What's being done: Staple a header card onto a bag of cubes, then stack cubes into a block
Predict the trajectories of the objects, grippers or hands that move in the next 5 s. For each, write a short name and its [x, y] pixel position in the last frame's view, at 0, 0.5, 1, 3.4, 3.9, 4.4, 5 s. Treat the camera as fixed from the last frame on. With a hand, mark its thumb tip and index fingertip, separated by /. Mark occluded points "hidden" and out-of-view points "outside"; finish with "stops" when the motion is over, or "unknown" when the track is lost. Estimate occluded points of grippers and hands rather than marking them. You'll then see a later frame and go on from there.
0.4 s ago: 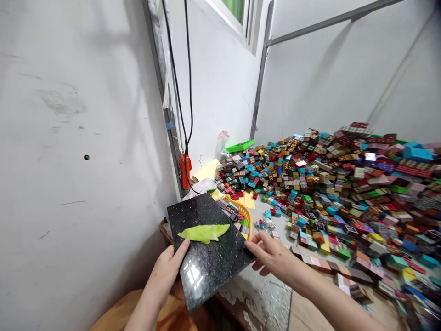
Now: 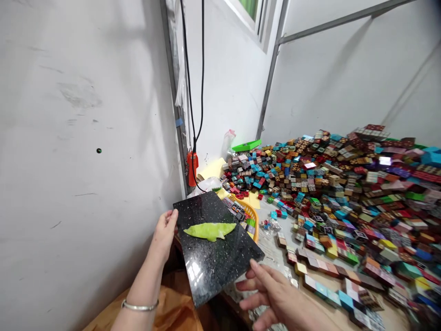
black speckled tile: [214, 244] [212, 246] [212, 247] outside outside outside [290, 326]
yellow plastic basket: [243, 216] [243, 216] [243, 216] [243, 216] [243, 216] [243, 216] [217, 231]
left hand: [178, 211]/[178, 214] [187, 204]/[184, 204] [185, 205]/[182, 204] [230, 302]/[218, 292] [235, 298]/[218, 292] [234, 296]/[218, 293] [192, 269]/[186, 264]
right hand: [251, 258]/[246, 273] [237, 263]/[233, 277] [231, 270]/[230, 271] unknown

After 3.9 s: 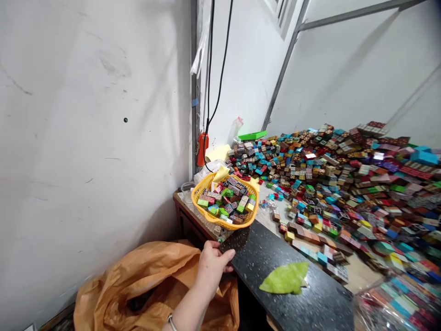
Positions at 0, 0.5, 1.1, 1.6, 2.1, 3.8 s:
yellow plastic basket: [225, 200] [225, 200] [225, 200] [225, 199] [265, 187] [378, 180]
yellow backing paper strip: [220, 173] [220, 173] [220, 173] [220, 173] [220, 173] outside
left hand: [237, 247]/[221, 245] [235, 246]/[221, 246] [203, 224]/[196, 223] [212, 203]/[210, 201] [247, 192]/[240, 175] [343, 186]/[348, 161]

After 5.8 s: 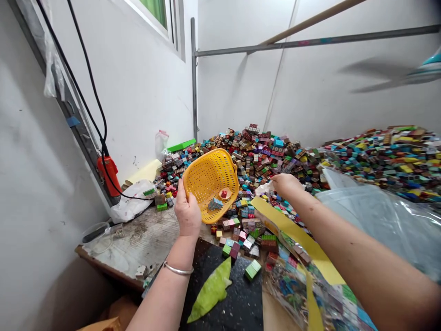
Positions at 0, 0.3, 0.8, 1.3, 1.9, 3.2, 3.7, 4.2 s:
green leaf-shaped paper: [212, 291] [212, 291] [212, 291] [212, 291] [212, 291] [215, 287] [193, 271] [151, 228]
yellow plastic basket: [211, 186] [211, 186] [211, 188] [207, 197] [159, 213] [144, 227] stops
small blue packet: [216, 204] [216, 204] [224, 199] hidden hidden hidden hidden hidden
left hand: [191, 193]/[183, 177] [192, 194]/[182, 178] [190, 197]/[180, 181] [184, 206]/[173, 189] [132, 231]/[122, 213] [206, 293]/[200, 296] [184, 271]/[180, 280] [153, 224]/[149, 220]

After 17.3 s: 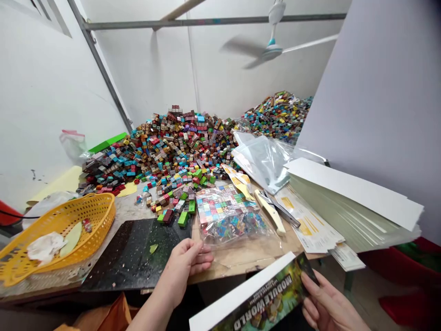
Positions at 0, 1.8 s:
green printed header card: [258, 299] [246, 284]
clear bag of cubes: [229, 216] [226, 229]
left hand: [206, 239]/[201, 249] [182, 278]/[194, 280]
right hand: [302, 274]/[306, 280] [291, 264]/[290, 262]

